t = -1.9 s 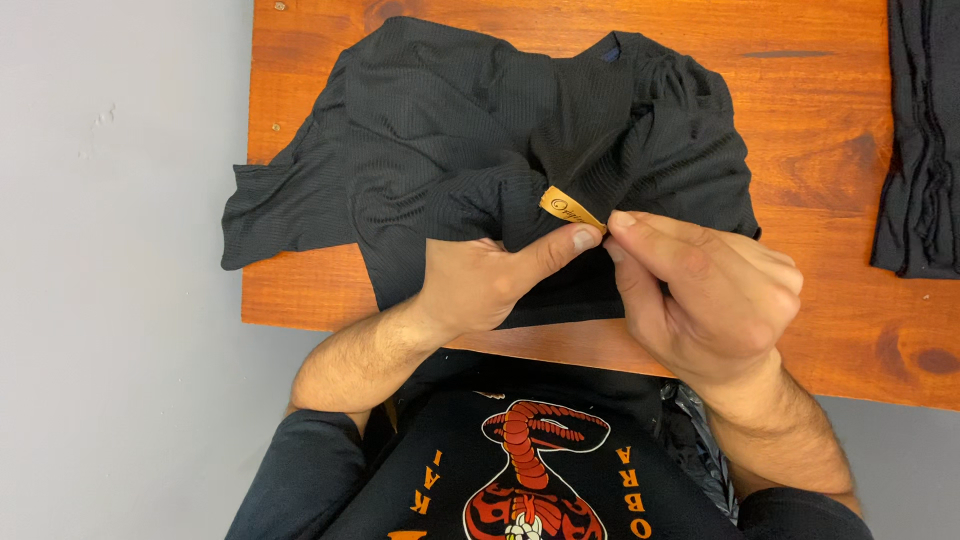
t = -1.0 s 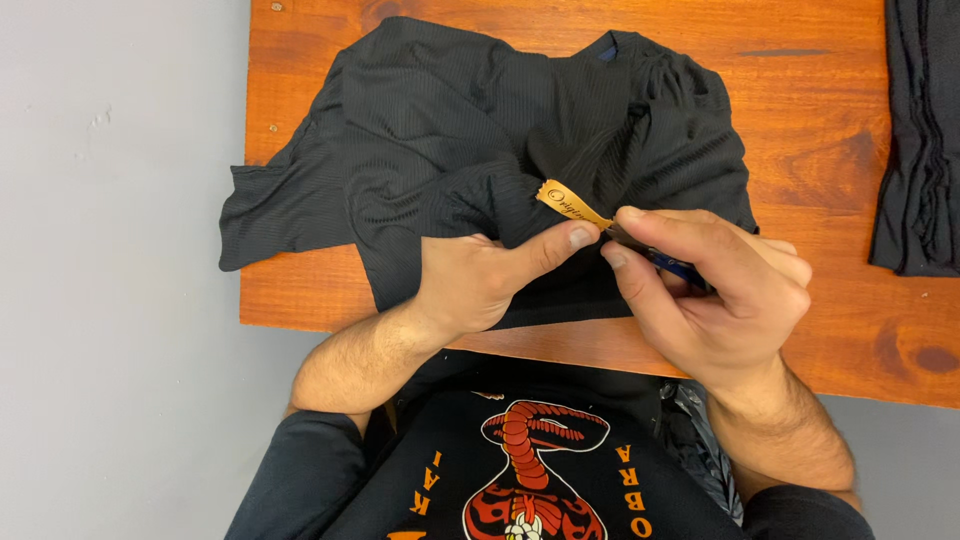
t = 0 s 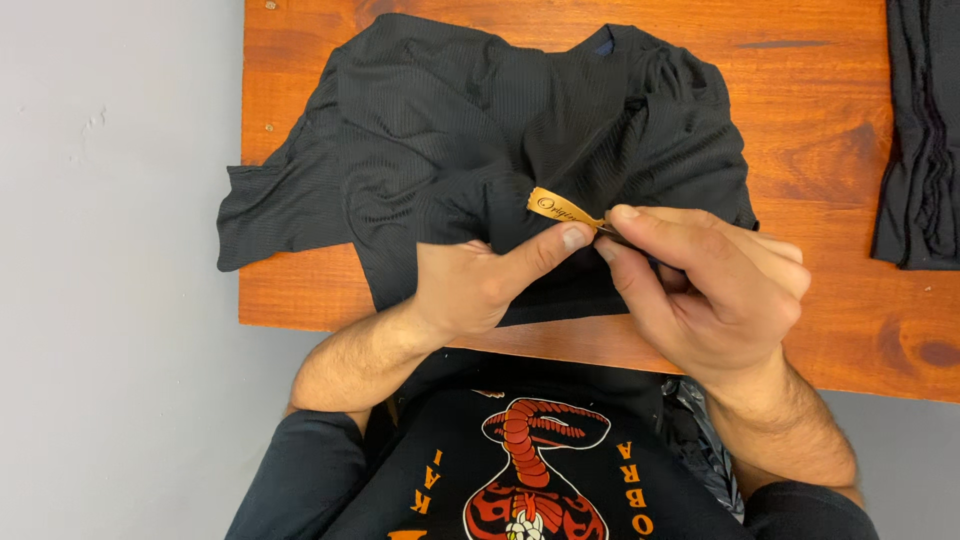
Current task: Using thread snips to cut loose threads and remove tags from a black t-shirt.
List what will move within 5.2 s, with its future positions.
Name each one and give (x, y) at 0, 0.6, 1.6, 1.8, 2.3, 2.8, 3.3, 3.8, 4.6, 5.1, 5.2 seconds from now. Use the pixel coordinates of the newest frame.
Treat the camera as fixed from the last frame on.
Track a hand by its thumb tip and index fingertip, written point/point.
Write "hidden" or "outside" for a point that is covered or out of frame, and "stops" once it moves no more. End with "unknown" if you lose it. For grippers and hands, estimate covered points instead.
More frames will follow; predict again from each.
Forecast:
blue-handled thread snips: (650, 258) (654, 255) (662, 264) (663, 256) (658, 257) (658, 259) (658, 260) (649, 267) (651, 275) (654, 276) (668, 277)
tan "Original" tag: (562, 208) (563, 207) (571, 203) (563, 189) (581, 193) (578, 201) (576, 198) (574, 199) (576, 204) stops
left hand: (586, 234)/(588, 232) (588, 236)/(590, 237) (590, 230)/(592, 223) (581, 215)/(579, 201) (592, 232)/(580, 230) (587, 238)/(592, 226) (583, 236)/(590, 224) (587, 235)/(590, 227) (581, 252)/(591, 231) (587, 245)/(600, 232) (590, 241)/(593, 231)

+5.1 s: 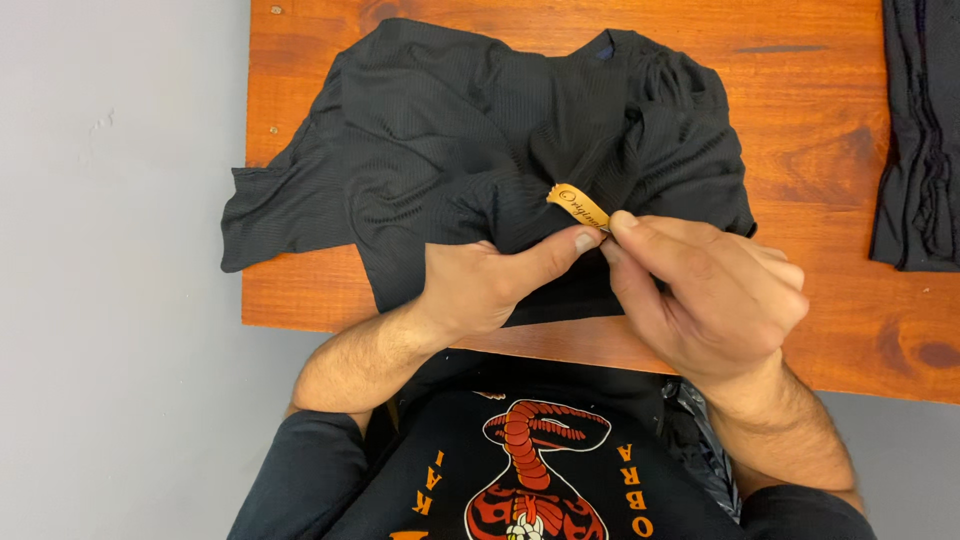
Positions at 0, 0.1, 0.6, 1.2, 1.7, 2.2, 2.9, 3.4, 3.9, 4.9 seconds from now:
blue-handled thread snips: (654, 276) (667, 277) (654, 265) (650, 266) (646, 273) (651, 279) (666, 259) (681, 256) (692, 237) (675, 238)
tan "Original" tag: (579, 206) (581, 206) (581, 201) (581, 199) (577, 196) (582, 203) (597, 203) (601, 207) (603, 210) (601, 199)
left hand: (587, 245)/(600, 232) (590, 241)/(593, 231) (583, 244)/(589, 226) (581, 240)/(590, 224) (580, 244)/(590, 225) (589, 235)/(594, 218) (603, 232)/(595, 237) (610, 244)/(607, 230) (603, 265)/(606, 256) (602, 231)/(546, 267)
right hand: (618, 229)/(627, 232) (625, 230)/(640, 229) (612, 240)/(633, 232) (612, 236)/(632, 229) (616, 225)/(626, 228) (625, 229)/(626, 234) (631, 230)/(633, 228) (621, 241)/(631, 234) (632, 245)/(646, 249) (620, 240)/(636, 239)

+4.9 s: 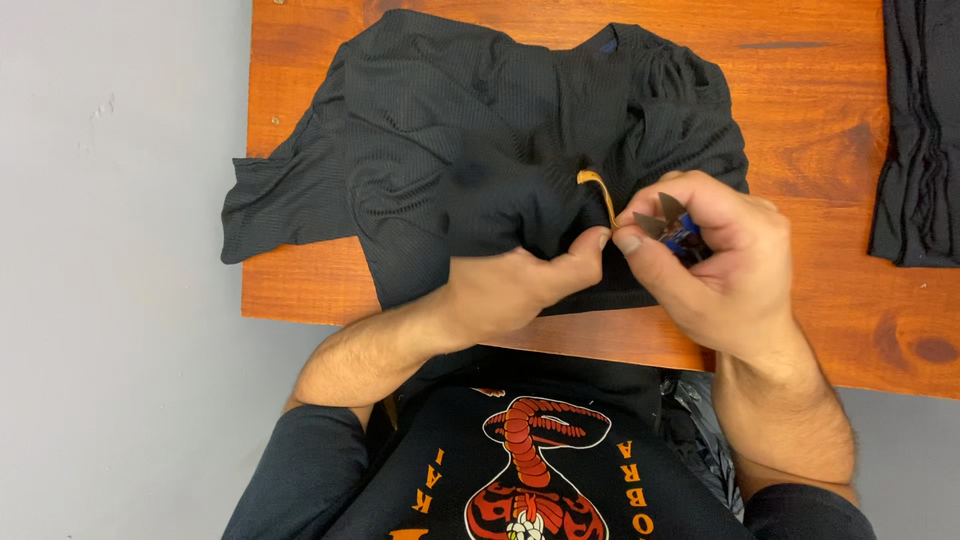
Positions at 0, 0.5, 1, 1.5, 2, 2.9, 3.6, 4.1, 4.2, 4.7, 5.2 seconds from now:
blue-handled thread snips: (678, 231) (670, 260) (668, 260) (667, 251) (698, 236) (670, 229) (670, 252) (695, 239) (684, 242) (662, 260) (661, 260)
tan "Original" tag: (605, 192) (604, 197) (617, 220) (614, 213) (610, 202) (608, 207) (606, 197) (609, 210) stops
left hand: (606, 224)/(550, 260) (611, 223)/(549, 263) (609, 244)/(553, 264) (616, 238)/(566, 265) (607, 238)/(597, 227) (597, 239)/(576, 260) (603, 229)/(588, 243) (598, 238)/(596, 223) (587, 231)/(594, 202) (582, 238)/(586, 212) (586, 240)/(591, 218)
right hand: (623, 234)/(639, 232) (644, 214)/(635, 234) (642, 264)/(647, 257) (639, 257)/(638, 249) (616, 243)/(633, 226) (619, 230)/(620, 232) (629, 221)/(619, 234) (632, 243)/(680, 193) (631, 253)/(688, 206) (619, 256)/(643, 238) (619, 253)/(643, 238)

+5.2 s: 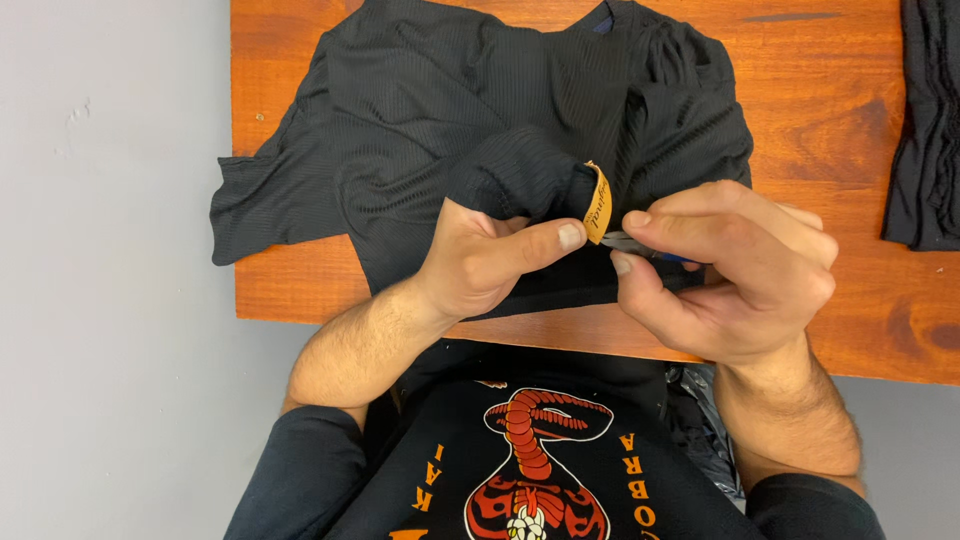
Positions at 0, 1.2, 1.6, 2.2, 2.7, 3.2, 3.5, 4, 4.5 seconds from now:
black ribbed t-shirt: (494, 145) (483, 149) (480, 149) (476, 148) (475, 150) (479, 149) (478, 150) (474, 147) (468, 148)
blue-handled thread snips: (658, 252) (692, 232) (691, 234) (692, 247) (687, 233) (685, 222) (680, 214) (651, 249) (641, 236)
tan "Original" tag: (598, 204) (603, 233) (605, 223) (621, 213) (604, 201) (621, 221) (624, 214) (578, 179) (585, 180)
left hand: (579, 234)/(584, 210) (605, 216)/(590, 239) (611, 255)/(597, 242) (592, 229)/(602, 228) (608, 226)/(587, 236) (612, 241)/(589, 256) (608, 236)/(606, 250) (589, 199)/(557, 231) (585, 192)/(562, 213)
right hand: (615, 246)/(639, 229) (624, 226)/(621, 225) (622, 234)/(626, 226) (615, 236)/(640, 223) (620, 233)/(636, 239) (634, 219)/(643, 246) (634, 223)/(642, 241) (639, 261)/(625, 225) (647, 230)/(624, 221)

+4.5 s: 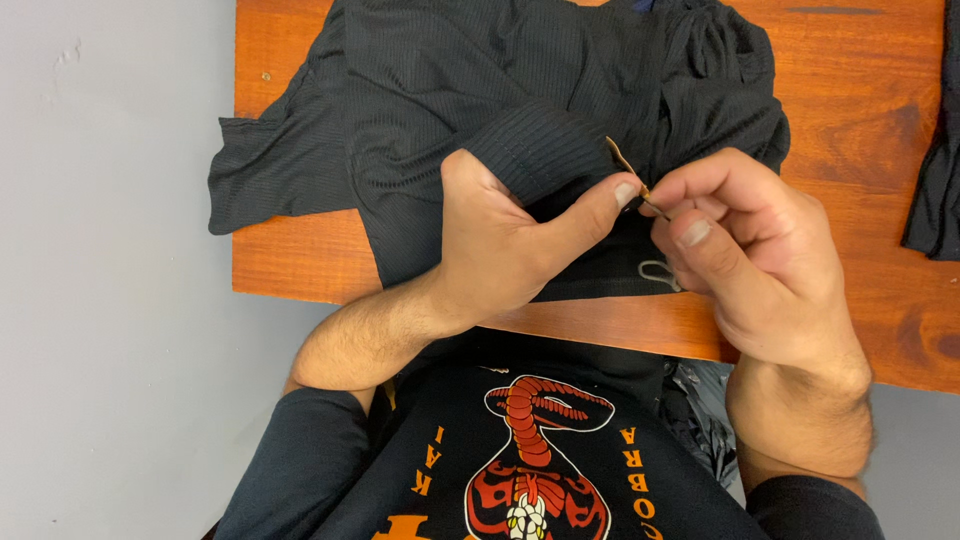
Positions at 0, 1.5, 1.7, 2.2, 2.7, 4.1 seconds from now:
blue-handled thread snips: (678, 229) (675, 227) (676, 230) (677, 234) (731, 221) (695, 222)
tan "Original" tag: (627, 166) (644, 182) (652, 180) (662, 180) (660, 201) (651, 183)
left hand: (632, 180)/(605, 201) (640, 204)/(626, 202) (642, 211)/(638, 200) (647, 216)/(646, 196) (653, 210)/(650, 210) (637, 199)/(588, 230)
right hand: (687, 224)/(658, 212) (699, 229)/(662, 222) (683, 226)/(667, 216) (682, 228)/(669, 221) (651, 229)/(681, 213) (723, 237)/(655, 239)

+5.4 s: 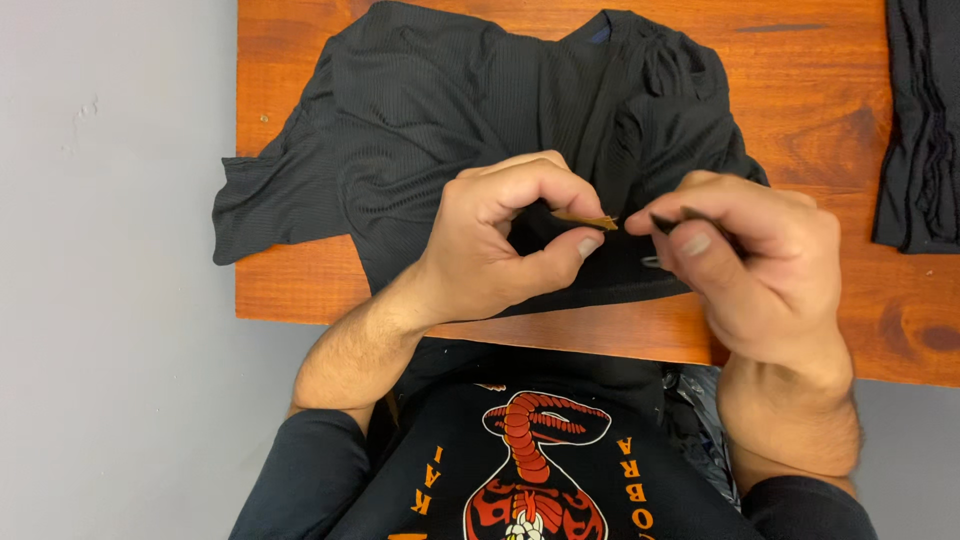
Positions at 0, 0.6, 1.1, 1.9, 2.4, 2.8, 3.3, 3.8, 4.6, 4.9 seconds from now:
blue-handled thread snips: (696, 228) (686, 261) (674, 257) (653, 251) (643, 243) (739, 256) (711, 263) (706, 265) (710, 222) (671, 239)
tan "Original" tag: (590, 219) (584, 219) (585, 219) (581, 218) (581, 217) (596, 200) (598, 211) (599, 214) (570, 187) (550, 162)
left hand: (597, 237)/(593, 229) (593, 238)/(589, 234) (594, 237)/(595, 233) (596, 234)/(599, 234) (599, 228)/(602, 228) (600, 225)/(608, 199) (589, 219)/(592, 216) (593, 222)/(603, 219) (584, 206)/(580, 184) (569, 180)/(563, 165)
right hand: (684, 229)/(655, 225) (629, 244)/(685, 234) (618, 236)/(671, 232) (614, 221)/(653, 235) (618, 220)/(647, 229) (626, 230)/(673, 209) (606, 215)/(636, 221) (619, 212)/(636, 227) (615, 204)/(645, 210) (614, 263)/(661, 259)

